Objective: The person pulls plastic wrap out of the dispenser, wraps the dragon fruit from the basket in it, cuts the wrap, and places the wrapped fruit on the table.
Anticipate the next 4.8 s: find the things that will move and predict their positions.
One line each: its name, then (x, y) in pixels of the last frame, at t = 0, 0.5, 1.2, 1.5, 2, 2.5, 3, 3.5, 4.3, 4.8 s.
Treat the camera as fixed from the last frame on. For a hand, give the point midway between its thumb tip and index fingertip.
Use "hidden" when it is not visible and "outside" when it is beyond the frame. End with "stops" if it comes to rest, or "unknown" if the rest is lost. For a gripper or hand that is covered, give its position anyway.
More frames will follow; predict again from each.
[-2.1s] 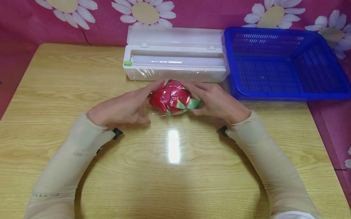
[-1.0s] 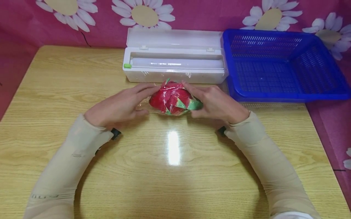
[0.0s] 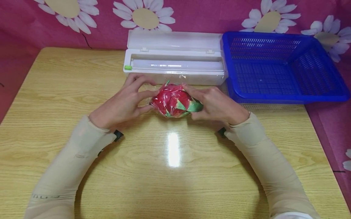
red and green dragon fruit: (175, 101) (175, 101) (174, 101) (175, 101) (175, 104) (176, 106) (176, 109) (175, 112) (175, 115) (175, 116)
clear plastic wrap sheet: (174, 80) (174, 80) (174, 80) (174, 80) (174, 82) (175, 84) (175, 85) (175, 87) (175, 89) (176, 90)
left hand: (161, 101) (162, 100) (160, 102) (165, 102) (167, 105) (167, 107) (168, 108) (167, 109) stops
right hand: (189, 101) (190, 101) (189, 101) (190, 101) (189, 102) (189, 104) (189, 105) (189, 107) stops

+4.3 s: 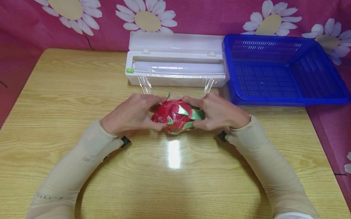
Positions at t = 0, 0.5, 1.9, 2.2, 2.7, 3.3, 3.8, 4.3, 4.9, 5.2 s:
right hand: (190, 110) (190, 110) (189, 112) (189, 114) (188, 116) (185, 111) (184, 109) (185, 109) (184, 116) (185, 113)

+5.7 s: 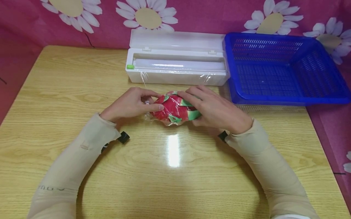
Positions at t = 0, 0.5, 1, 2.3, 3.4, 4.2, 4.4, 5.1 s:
red and green dragon fruit: (175, 109) (176, 107) (177, 106) (176, 109) (176, 114) (175, 116) (175, 117) (176, 120)
clear plastic wrap sheet: (176, 85) (177, 84) (177, 84) (177, 85) (177, 89) (177, 90) stops
left hand: (165, 103) (162, 98) (173, 106) (170, 109) (170, 113) (171, 116) (172, 116) (172, 119)

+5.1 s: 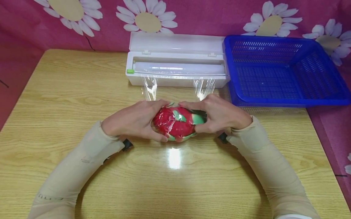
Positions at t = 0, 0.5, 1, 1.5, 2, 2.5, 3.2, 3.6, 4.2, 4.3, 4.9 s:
red and green dragon fruit: (176, 123) (177, 125) (176, 127) (175, 129) (175, 131) (175, 132) (177, 129) (177, 129) (177, 125) stops
left hand: (172, 122) (172, 124) (171, 126) (171, 129) (171, 131) (171, 132) (172, 129) (173, 129) (174, 125) (174, 124) (175, 118)
right hand: (188, 116) (189, 117) (188, 118) (187, 119) (187, 121) (186, 124) (186, 118) (187, 117) (191, 116) (192, 116) (178, 121)

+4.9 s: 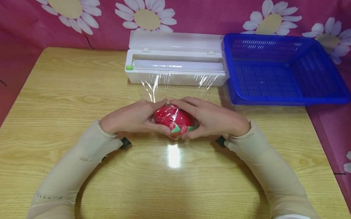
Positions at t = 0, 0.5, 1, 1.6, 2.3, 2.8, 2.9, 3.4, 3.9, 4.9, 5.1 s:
red and green dragon fruit: (176, 120) (176, 118) (177, 116) (176, 112) stops
left hand: (174, 116) (164, 111) (161, 111) (160, 107) (159, 102) (146, 77) (144, 73) (138, 64) stops
right hand: (178, 120) (180, 116) (181, 111) (178, 109) (179, 107) (183, 101) (184, 99) (183, 95) (179, 87) (160, 69) (159, 68)

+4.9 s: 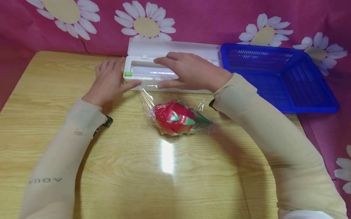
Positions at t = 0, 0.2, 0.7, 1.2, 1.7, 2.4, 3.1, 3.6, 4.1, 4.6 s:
green sliding cutter: (128, 74) (128, 74) (128, 74) (128, 74) (127, 74) (126, 73) (128, 74) (134, 75) (143, 77) (147, 77)
left hand: (137, 71) (137, 72) (136, 76) (135, 78) (134, 79) (133, 83) stops
right hand: (160, 76) (158, 75) (152, 71) (141, 71) (128, 77) (134, 77) (138, 75) (143, 76) (150, 77) (154, 78)

